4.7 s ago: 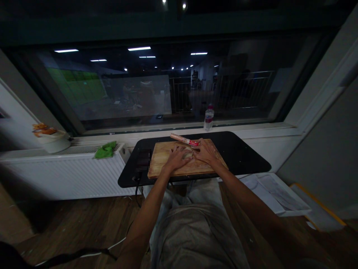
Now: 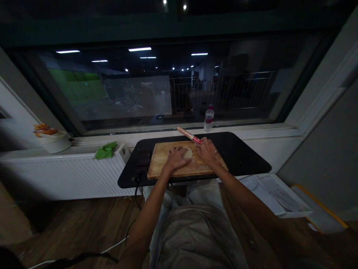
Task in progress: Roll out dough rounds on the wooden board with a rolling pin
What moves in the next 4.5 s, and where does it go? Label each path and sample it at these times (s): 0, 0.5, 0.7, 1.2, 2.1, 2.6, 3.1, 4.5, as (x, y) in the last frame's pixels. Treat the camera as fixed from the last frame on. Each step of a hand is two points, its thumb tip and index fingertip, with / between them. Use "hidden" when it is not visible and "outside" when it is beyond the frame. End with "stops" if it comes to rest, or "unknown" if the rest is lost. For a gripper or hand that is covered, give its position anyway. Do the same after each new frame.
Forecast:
wooden rolling pin with red and white label: (192, 137) (188, 141) (185, 144) (184, 148) (186, 153) (185, 150) (185, 151) (187, 158)
left hand: (190, 159)/(188, 150) (182, 147)/(180, 144) (172, 144)/(172, 139) (174, 146)/(174, 148) (174, 156)/(176, 154) (177, 150)/(178, 149) (177, 148)/(176, 150) (175, 156)/(175, 158)
right hand: (198, 146)/(195, 144) (197, 146)/(194, 144) (195, 148)/(191, 143) (194, 146)/(191, 143) (196, 152)/(193, 149) (194, 149)/(192, 145) (194, 148)/(193, 146) (198, 159)/(194, 157)

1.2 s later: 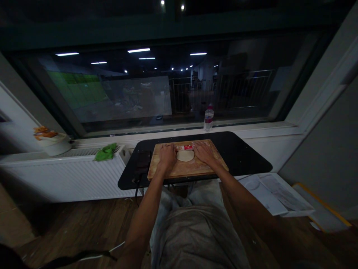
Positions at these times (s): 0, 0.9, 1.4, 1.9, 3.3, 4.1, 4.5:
wooden rolling pin with red and white label: (184, 148) (186, 153) (185, 151) (185, 151) (187, 158) (187, 154) (187, 155)
left hand: (175, 147)/(174, 149) (174, 157)/(176, 155) (177, 151)/(178, 150) (177, 149)/(176, 150) (176, 157)/(175, 159) (177, 155)/(178, 150) (177, 153)/(178, 153)
right hand: (194, 146)/(191, 143) (196, 152)/(193, 149) (195, 150)/(192, 145) (194, 148)/(193, 147) (198, 160)/(194, 157) (196, 149)/(194, 149) (197, 150)/(196, 150)

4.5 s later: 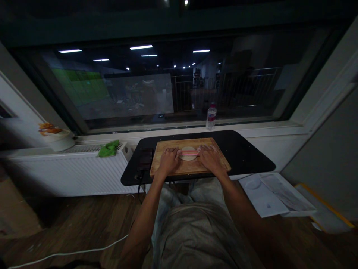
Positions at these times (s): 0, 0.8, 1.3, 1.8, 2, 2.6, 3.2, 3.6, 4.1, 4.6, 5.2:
right hand: (198, 149)/(198, 149) (197, 145)/(197, 145) (198, 146)/(200, 147) (200, 153)/(202, 149) (200, 149)/(201, 148) (196, 140)/(198, 143) (194, 137)/(196, 140) (197, 142)/(199, 145) (201, 148)/(202, 148) (202, 154)/(204, 148) (201, 154)/(203, 148)

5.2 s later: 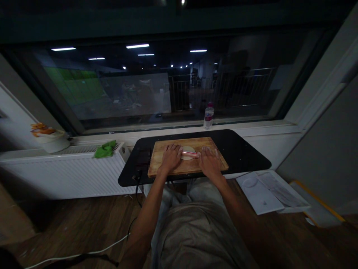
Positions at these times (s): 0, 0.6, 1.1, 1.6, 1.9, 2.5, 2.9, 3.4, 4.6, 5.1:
wooden rolling pin with red and white label: (189, 154) (189, 151) (188, 151) (188, 154) (188, 155) (188, 157) (188, 156) (191, 134) (188, 135) (186, 135)
left hand: (181, 149)/(182, 147) (182, 149)/(181, 144) (180, 149)/(181, 146) (174, 159)/(181, 151) (173, 160)/(181, 153) (175, 159)/(181, 157) (175, 158)/(181, 154) (194, 157)/(185, 147) (193, 158)/(184, 144) (192, 160)/(186, 144)
right hand: (199, 153)/(201, 147) (198, 144)/(199, 144) (198, 144)/(199, 146) (199, 148)/(201, 147) (200, 150)/(201, 146) (201, 156)/(202, 149) (199, 158)/(198, 150) (200, 140)/(199, 138) (197, 140)/(196, 137) (196, 140)/(195, 139)

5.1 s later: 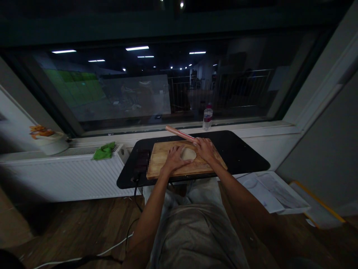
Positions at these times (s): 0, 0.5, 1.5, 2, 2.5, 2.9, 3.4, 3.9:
wooden rolling pin with red and white label: (185, 136) (184, 142) (186, 148) (187, 148) (187, 150) (187, 152) (187, 154) (187, 156)
left hand: (191, 161)/(186, 145) (177, 147)/(179, 142) (174, 146)/(176, 141) (178, 144)/(177, 143) unknown
right hand: (195, 141)/(194, 140) (193, 145)/(191, 143) (197, 142)/(197, 143) (194, 143)/(193, 139) (193, 144)/(195, 145) (197, 147)/(198, 148) (197, 148)/(199, 150) (198, 151)/(199, 150)

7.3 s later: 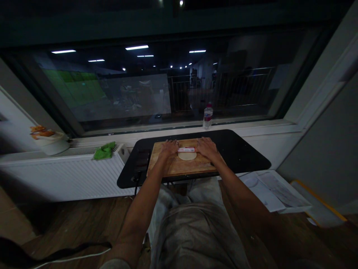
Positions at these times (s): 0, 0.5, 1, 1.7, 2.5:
right hand: (197, 144)/(197, 142) (197, 146)/(199, 144) (194, 156)/(197, 148) (189, 163)/(193, 153) (197, 151)/(200, 148)

